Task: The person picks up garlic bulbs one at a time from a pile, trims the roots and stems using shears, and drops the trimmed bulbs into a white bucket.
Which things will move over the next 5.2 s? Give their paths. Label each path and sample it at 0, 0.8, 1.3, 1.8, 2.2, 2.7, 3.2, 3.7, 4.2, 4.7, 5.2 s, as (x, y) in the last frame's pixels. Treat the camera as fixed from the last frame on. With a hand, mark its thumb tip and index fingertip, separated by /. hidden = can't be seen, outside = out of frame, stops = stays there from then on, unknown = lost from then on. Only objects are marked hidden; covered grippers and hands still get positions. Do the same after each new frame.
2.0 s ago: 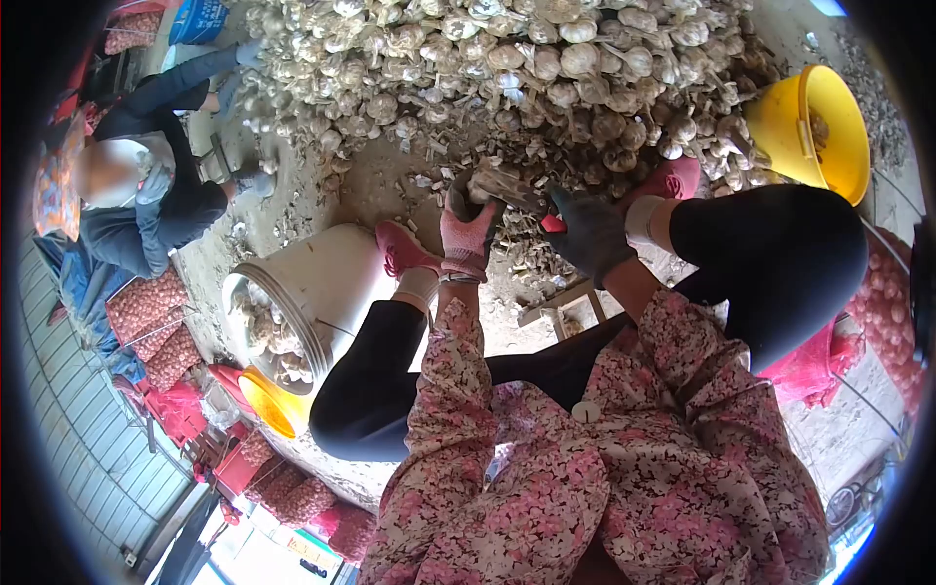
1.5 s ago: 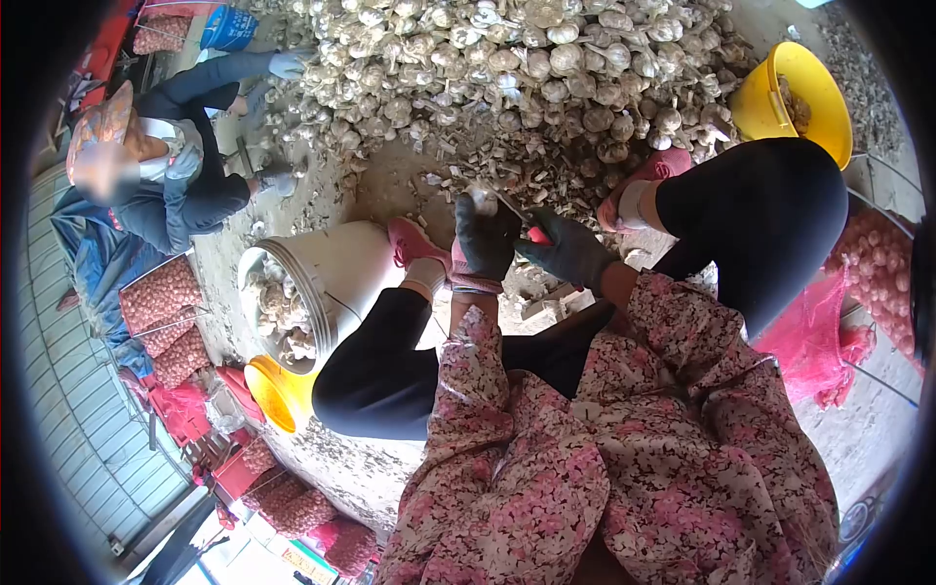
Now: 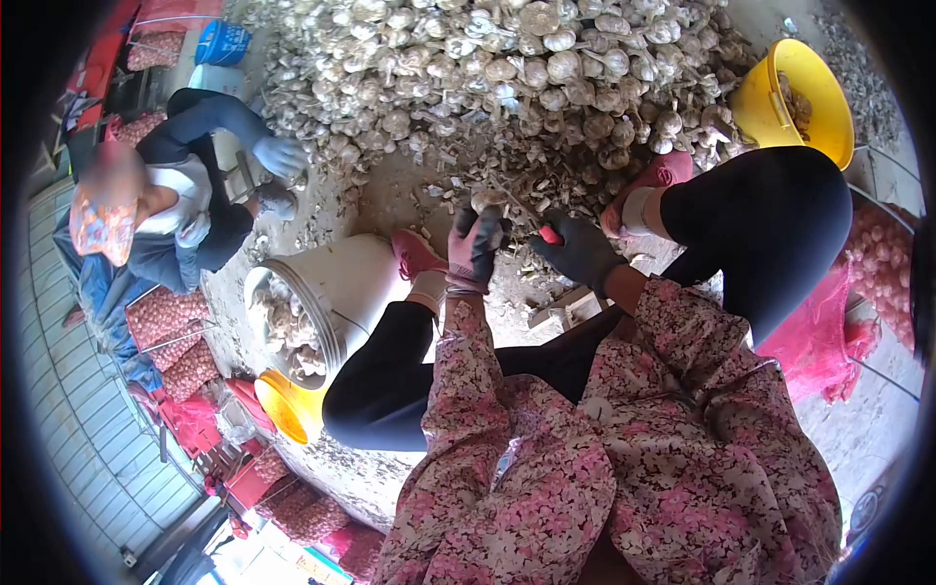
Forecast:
red and blue handled shears: (538, 224) (534, 236) (555, 242) (542, 235) (517, 218) (532, 195) (536, 170) (532, 177) (514, 200) (538, 239) (530, 257)
garlic bulb: (487, 203) (483, 219) (502, 235) (312, 309) hidden hidden hidden hidden hidden hidden hidden
garlic bulb: hidden hidden hidden hidden hidden hidden (435, 108) (422, 150) (450, 189) (481, 234) (447, 227)
left hand: (494, 217)/(485, 201) (502, 229)/(473, 205) (517, 248)/(497, 222) (337, 308)/(301, 296) (447, 289)/(434, 261) (536, 256)/(541, 243) (458, 123)/(434, 100) (428, 141)/(428, 149) (474, 197)/(442, 169) (506, 244)/(483, 215) (438, 246)/(444, 223)
right hand: (536, 246)/(547, 227) (547, 248)/(545, 202) (562, 254)/(564, 235) (531, 254)/(544, 242) (507, 238)/(524, 205) (523, 227)/(521, 222) (527, 196)/(528, 200) (532, 199)/(538, 178) (535, 226)/(544, 171) (554, 253)/(557, 237) (528, 283)/(529, 254)

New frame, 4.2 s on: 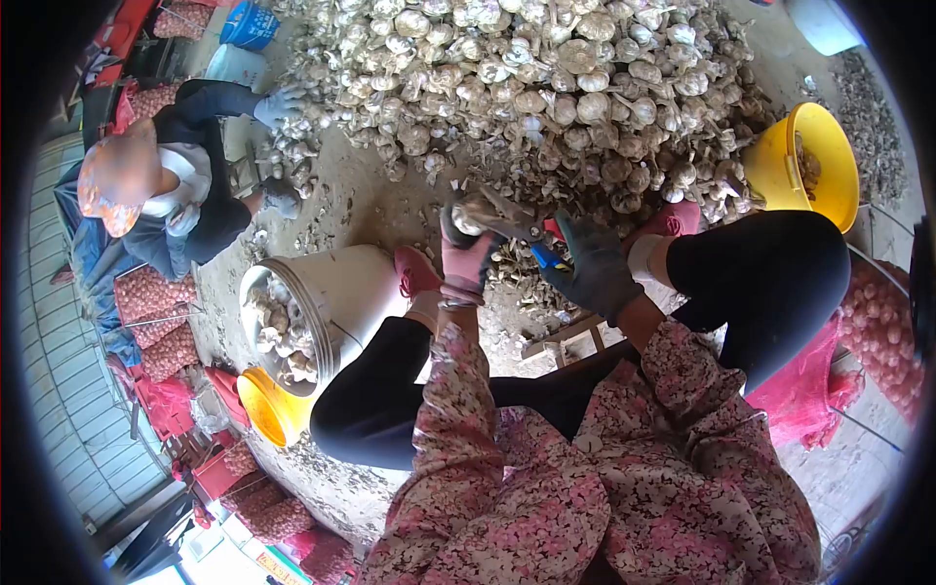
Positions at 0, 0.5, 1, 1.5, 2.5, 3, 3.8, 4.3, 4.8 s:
red and blue handled shears: (532, 237) (547, 275) (540, 294) (547, 257) (537, 229) (546, 276) (524, 273) (544, 252) (540, 237)
garlic bulb: (469, 216) (494, 265) (463, 256) (447, 259) (495, 237) (509, 286) (480, 298) (273, 373) hidden
garlic bulb: hidden hidden hidden hidden (478, 207) (490, 256) (455, 268) (249, 355) hidden
left hand: (492, 228)/(463, 195) (518, 279)/(498, 247) (452, 273)/(461, 251) (425, 266)/(442, 238) (489, 214)/(486, 207) (499, 262)/(491, 247) (461, 280)/(463, 260) (261, 360)/(244, 352) (407, 189)/(398, 185)
right hand: (550, 266)/(566, 212) (560, 291)/(565, 275) (535, 320)/(538, 290) (536, 280)/(540, 289) (545, 251)/(553, 215) (557, 302)/(565, 258) (522, 298)/(526, 289) (531, 276)/(538, 278) (524, 254)/(531, 254)

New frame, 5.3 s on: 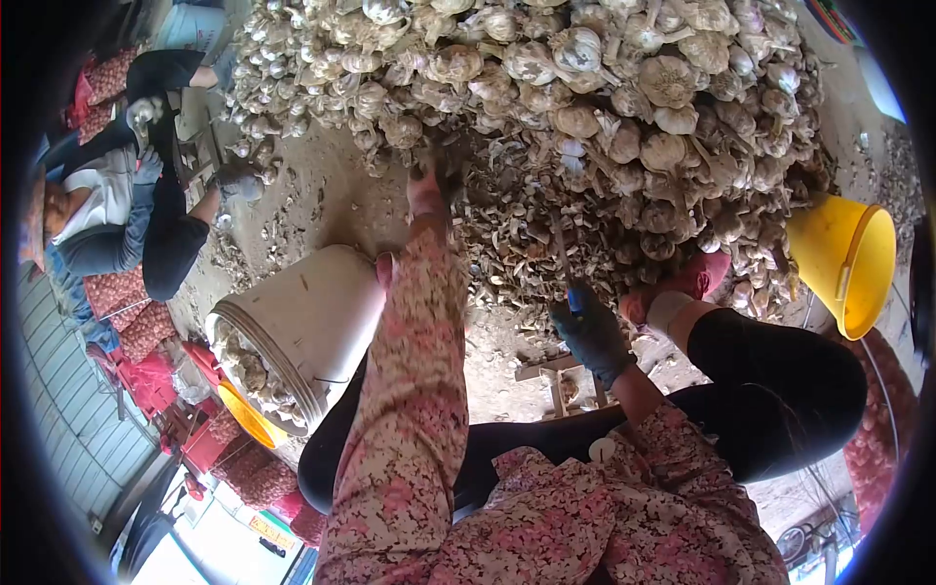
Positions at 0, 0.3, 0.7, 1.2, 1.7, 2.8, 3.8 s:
red and blue handled shears: (569, 281) (564, 295) (570, 346) (606, 305) (599, 284) (581, 336) (589, 280)
garlic bulb: (434, 161) (504, 245) (507, 304) (491, 300) hidden (298, 439) hidden
garlic bulb: hidden hidden hidden hidden (444, 61) (275, 424) hidden
left hand: (439, 156)/(436, 154) (511, 262)/(490, 224) (522, 314)/(496, 281) (466, 285)/(486, 268) (455, 72)/(426, 78) (302, 438)/(296, 414) (386, 119)/(379, 110)
right hand: (555, 308)/(568, 290) (564, 325)/(584, 290) (568, 372)/(586, 341) (582, 322)/(578, 320) (582, 307)/(591, 283) (555, 359)/(560, 352) (571, 301)/(574, 294)

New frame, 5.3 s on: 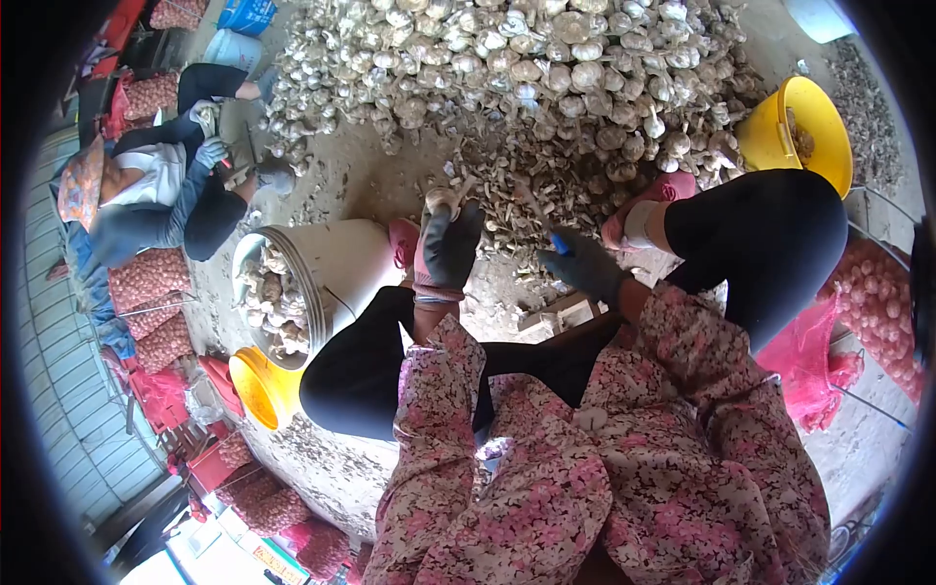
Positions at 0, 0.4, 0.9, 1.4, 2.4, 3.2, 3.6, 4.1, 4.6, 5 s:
red and blue handled shears: (550, 233) (557, 223) (568, 187) (553, 174) (539, 240) (548, 229) (547, 216) (547, 198) (538, 200) (539, 217)
garlic bulb: (442, 202) (473, 195) (472, 166) (472, 143) (500, 245) (482, 249) (265, 321) hidden hidden hidden
garlic bulb: hidden hidden (462, 61) (474, 116) (484, 218) (478, 218) (247, 302) hidden hidden hidden
garlic bulb: hidden hidden hidden hidden hidden hidden hidden (414, 101) (450, 135) (465, 184)
left hand: (439, 210)/(448, 197) (454, 204)/(472, 183) (477, 69)/(444, 50) (453, 129)/(480, 119) (516, 242)/(471, 207) (443, 220)/(474, 214) (236, 302)/(241, 296) (403, 109)/(402, 117) (462, 142)/(453, 131) (481, 204)/(468, 181)
right hand: (539, 255)/(548, 239) (543, 239)/(547, 246) (550, 195)/(549, 204) (554, 182)/(565, 161) (546, 256)/(551, 212) (541, 245)/(553, 242) (529, 227)/(535, 238) (531, 211)/(535, 216) (526, 211)/(540, 198) (528, 236)/(536, 223)

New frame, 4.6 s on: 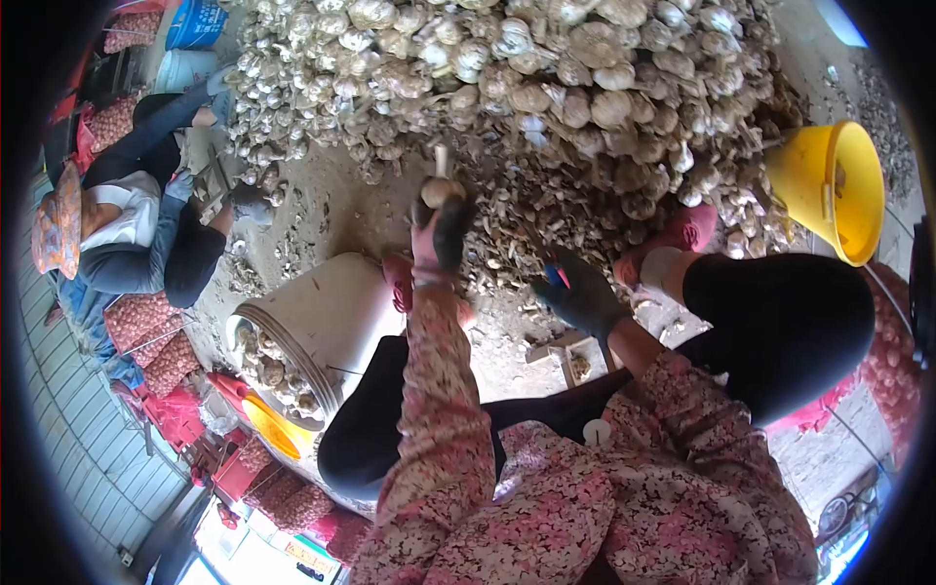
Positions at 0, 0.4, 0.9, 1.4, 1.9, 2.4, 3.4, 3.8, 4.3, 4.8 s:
red and blue handled shears: (548, 266) (552, 305) (546, 326) (546, 324) (578, 297) (556, 293) (560, 335) (557, 328) (554, 322) (554, 333)
garlic bulb: (440, 192) (466, 281) (464, 303) (491, 303) (497, 318) (503, 327) (514, 343) (511, 350) (514, 342) (517, 355)
garlic bulb: hidden hidden hidden (465, 279) (465, 279) (458, 237) (494, 307) (500, 305) (494, 305) (500, 312)
left hand: (456, 202)/(443, 184) (488, 305)/(471, 275) (478, 322)/(470, 299) (522, 317)/(483, 281) (504, 333)/(501, 303) (469, 243)/(442, 232) (505, 321)/(496, 299) (516, 320)/(503, 303) (513, 311)/(505, 299) (522, 337)/(517, 320)
right hand: (536, 284)/(550, 260) (541, 331)/(548, 306) (537, 350)/(544, 332) (556, 348)/(562, 300) (579, 310)/(588, 296) (548, 310)/(560, 299) (567, 353)/(576, 312) (566, 344)/(567, 312) (571, 336)/(571, 323) (561, 351)/(570, 309)

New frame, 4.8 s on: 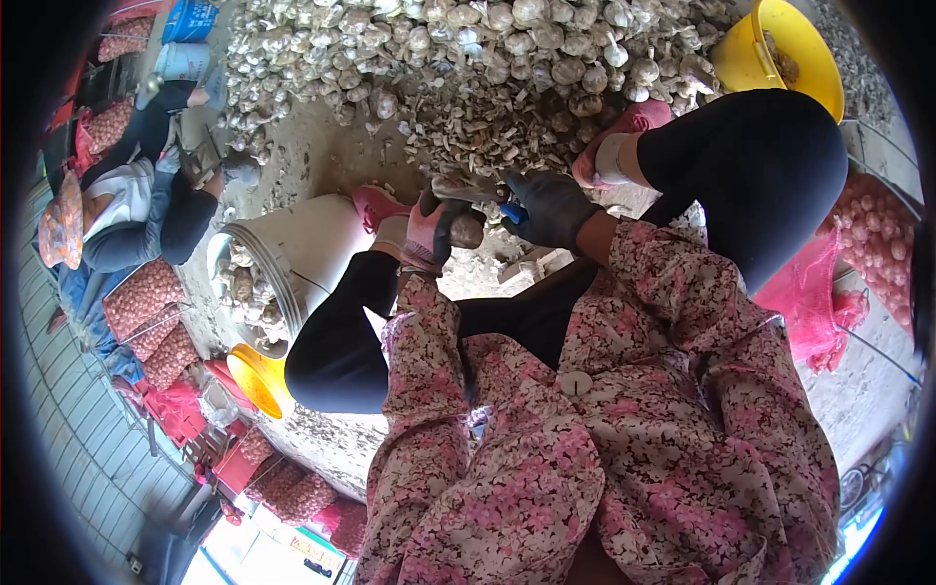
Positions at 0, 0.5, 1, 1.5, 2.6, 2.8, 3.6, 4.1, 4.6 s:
red and blue handled shears: (500, 200) (511, 200) (508, 179) (495, 160) (505, 169) (501, 157) (499, 146) (483, 140) (525, 168)
garlic bulb: (467, 230) (468, 240) (290, 299) hidden hidden hidden hidden hidden hidden
garlic bulb: (446, 187) (453, 195) (249, 288) hidden hidden hidden hidden hidden hidden
garlic bulb: (385, 104) (385, 104) (385, 104) (385, 104) (313, 193) (215, 294) hidden hidden hidden
garlic bulb: hidden hidden hidden hidden hidden hidden (374, 115) (437, 133) (447, 162)
left hand: (469, 209)/(462, 192) (464, 210)/(467, 196) (266, 283)/(255, 271) (341, 139)/(337, 127) (341, 207)/(331, 189) (226, 294)/(204, 297) (382, 123)/(365, 125) (445, 136)/(433, 117) (447, 177)/(430, 153)
right hand: (510, 219)/(513, 176) (522, 209)/(520, 193) (504, 204)/(521, 202) (482, 177)/(496, 188) (486, 187)/(500, 159) (486, 181)/(501, 166) (482, 158)/(499, 148) (493, 155)/(501, 116) (527, 174)/(533, 165)

